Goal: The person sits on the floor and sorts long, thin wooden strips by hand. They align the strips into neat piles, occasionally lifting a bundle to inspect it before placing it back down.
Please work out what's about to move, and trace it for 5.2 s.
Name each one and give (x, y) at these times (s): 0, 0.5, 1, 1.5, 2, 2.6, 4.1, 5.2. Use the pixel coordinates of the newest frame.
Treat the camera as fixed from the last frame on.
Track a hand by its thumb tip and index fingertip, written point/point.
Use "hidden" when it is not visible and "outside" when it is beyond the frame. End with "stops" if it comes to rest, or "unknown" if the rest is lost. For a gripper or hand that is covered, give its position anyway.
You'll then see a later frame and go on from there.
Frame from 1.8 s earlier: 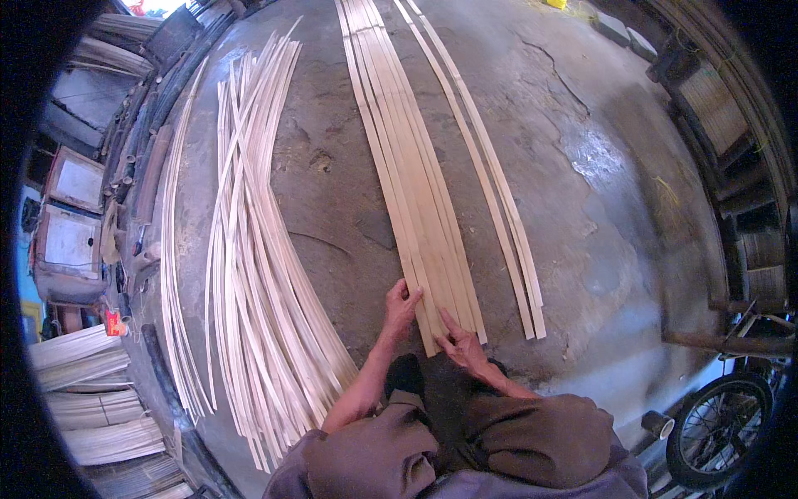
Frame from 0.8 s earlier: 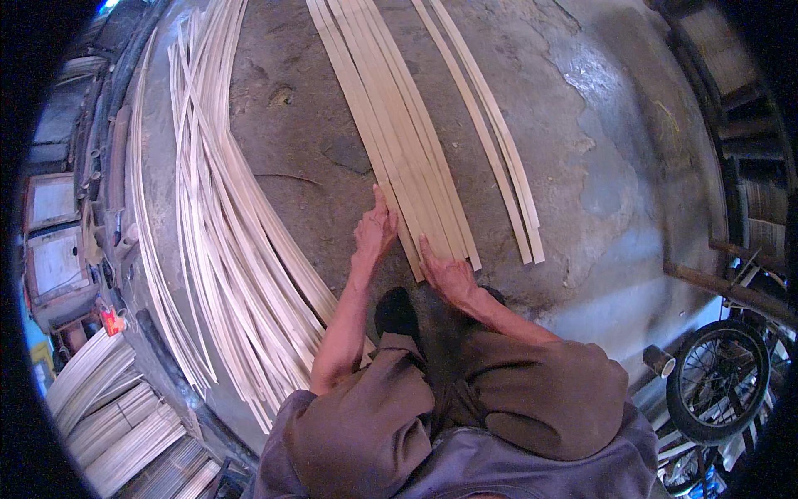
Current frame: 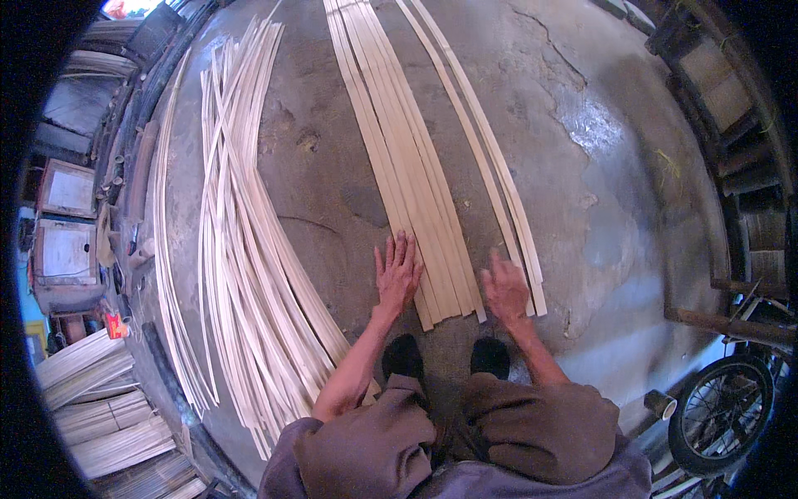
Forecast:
bundle of flat wooden strips: (405, 140) (405, 140) (405, 140) (405, 140) (405, 140) (405, 140) (395, 126) (403, 129)
pair of flat wooden strips: (372, 137) (371, 130) (357, 127) (354, 135) stops
long thin wooden strip: (471, 140) (470, 129) (444, 126) (429, 126) (431, 121) (423, 124) (423, 124) (444, 149)
left hand: (418, 265)/(410, 237) (415, 254)/(406, 228) (392, 235)/(382, 214) (389, 234)/(378, 211) (387, 226)/(376, 204) (391, 230)/(378, 206) (413, 210)/(402, 195) (467, 261)/(459, 227)
right hand: (486, 274)/(495, 252) (508, 269)/(518, 248) (478, 242)/(488, 222) (469, 251)/(479, 233) (476, 259)/(482, 231) (416, 268)/(423, 244) (426, 279)/(431, 253) (484, 266)/(488, 245)

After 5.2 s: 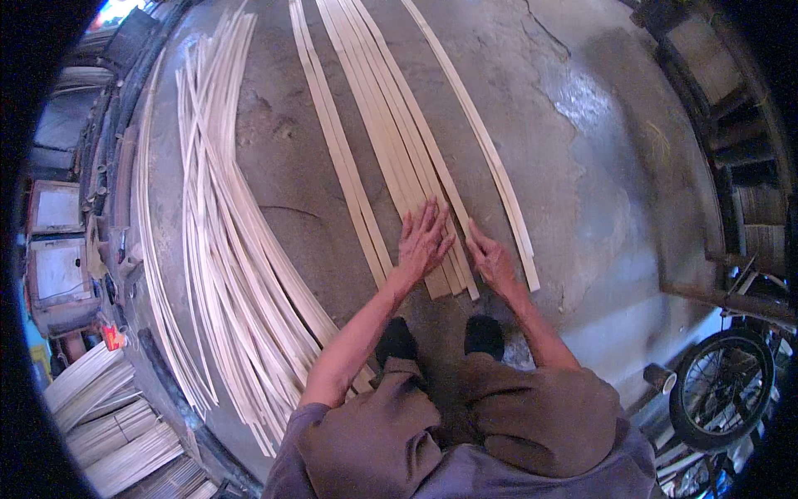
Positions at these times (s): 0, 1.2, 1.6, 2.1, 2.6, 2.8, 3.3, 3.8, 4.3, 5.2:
bundle of flat wooden strips: (389, 125) (389, 125) (389, 125) (389, 125) (389, 125) (389, 125) (389, 125) (372, 106) stops
long thin wooden strip: (421, 125) (432, 145) (429, 137) (413, 104) (409, 105) (420, 101) (396, 102) (397, 103) (401, 105) (406, 96)
right hand: (470, 242)/(472, 220) (474, 258)/(476, 237) (472, 262)/(478, 237) (470, 264)/(479, 235) (470, 258)/(480, 230) (475, 256)/(485, 228) (454, 250)/(459, 227) (450, 250)/(456, 231) (442, 255)/(447, 234) (460, 246)/(464, 224)

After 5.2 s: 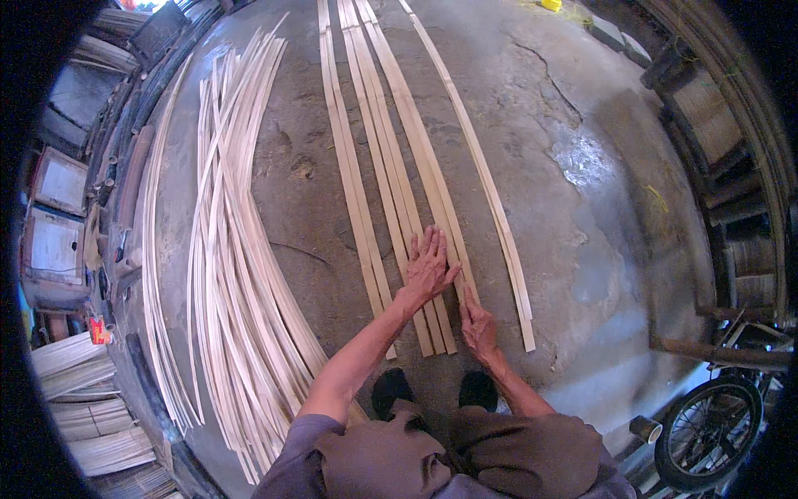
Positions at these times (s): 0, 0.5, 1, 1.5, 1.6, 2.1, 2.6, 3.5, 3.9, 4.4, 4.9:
bundle of flat wooden strips: (394, 164) (392, 164) (395, 171) (399, 181) (399, 181) (402, 169) stops
long thin wooden strip: (428, 156) (437, 170) (437, 170) (437, 170) (446, 191) (435, 172) (430, 170) (443, 163) (429, 163) stops
right hand: (463, 305)/(468, 284) (450, 304)/(455, 284) (448, 308)/(453, 285) (448, 312)/(456, 287) (455, 306)/(465, 281) (466, 305)/(471, 284) (474, 300)/(479, 283) (477, 283)/(482, 267) (463, 285)/(468, 266) stops

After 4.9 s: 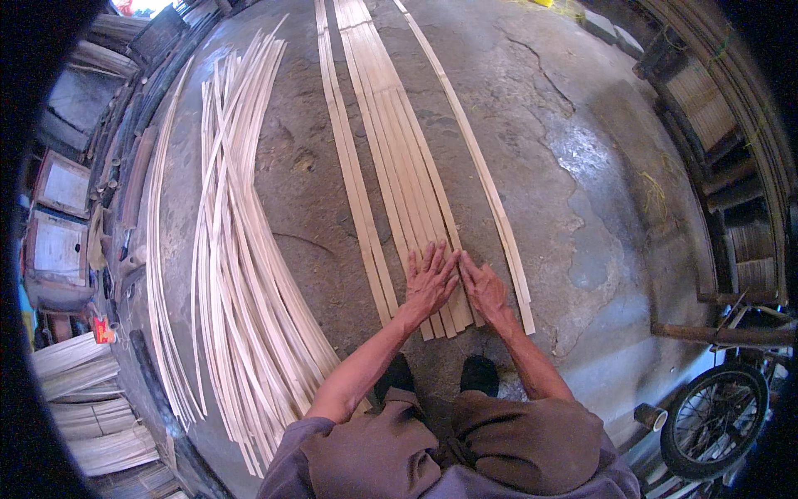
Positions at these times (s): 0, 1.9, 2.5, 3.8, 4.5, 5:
long thin wooden strip: (475, 150) (441, 144) (443, 153) (439, 144) stops
right hand: (464, 274)/(465, 254) (474, 280)/(479, 259) (469, 292)/(475, 270) (407, 315)/(413, 287) (396, 293)/(400, 266) (396, 293)/(404, 265)

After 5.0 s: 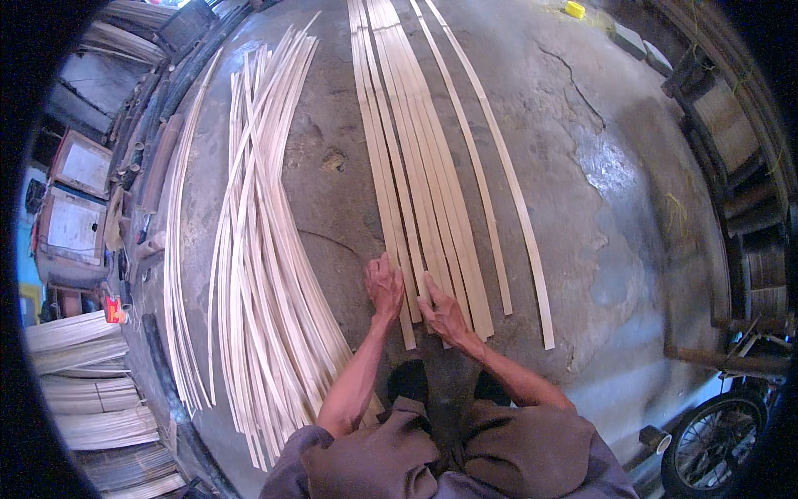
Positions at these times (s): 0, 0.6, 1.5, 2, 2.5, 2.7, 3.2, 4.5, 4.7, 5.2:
pair of flat wooden strips: (377, 156) (356, 162) (367, 160) (371, 163) (370, 158) stops
long thin wooden strip: (474, 153) (474, 153) (474, 153) (474, 153) (474, 153) (474, 153) (474, 154) (461, 157) (459, 160) (466, 182)
left hand: (397, 270)/(387, 255) (365, 239)/(366, 236) (392, 258)/(379, 246) (392, 256)/(380, 245) (389, 253)/(377, 236) (389, 251)/(376, 232) (383, 254)/(371, 234) (482, 308)/(480, 277) stops
right hand: (420, 299)/(430, 272) (405, 288)/(414, 259) (401, 306)/(408, 283) (403, 302)/(410, 277) (422, 302)/(421, 281) (471, 284)/(476, 265) (500, 291)/(511, 272) (493, 294)/(496, 278) (489, 298)/(496, 280) (494, 306)/(496, 287)

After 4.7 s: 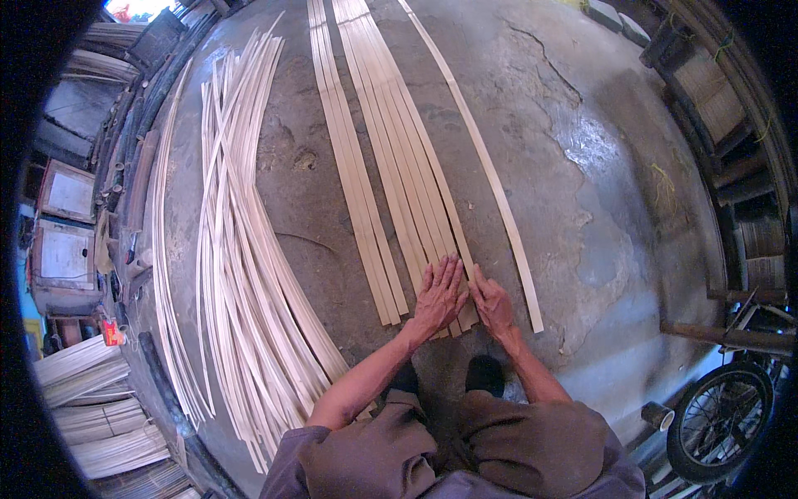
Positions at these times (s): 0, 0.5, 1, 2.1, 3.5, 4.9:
bundle of flat wooden strips: (397, 147) (397, 147) (397, 147) (397, 147) (394, 144) (399, 167)
long thin wooden strip: (428, 147) (437, 169) (426, 144) (426, 144) hidden hidden
long thin wooden strip: (484, 155) (484, 155) (481, 149) (450, 134) (426, 142) (426, 142)
left hand: (465, 295)/(460, 263) (466, 293)/(462, 262) (473, 296)/(467, 263) (475, 296)/(470, 265) (411, 242)/(408, 231) (405, 253)/(381, 230)
right hand: (472, 286)/(477, 266) (477, 292)/(478, 273) (519, 275)/(531, 258) (492, 256)/(503, 234) (429, 274)/(435, 251) (406, 293)/(412, 258)

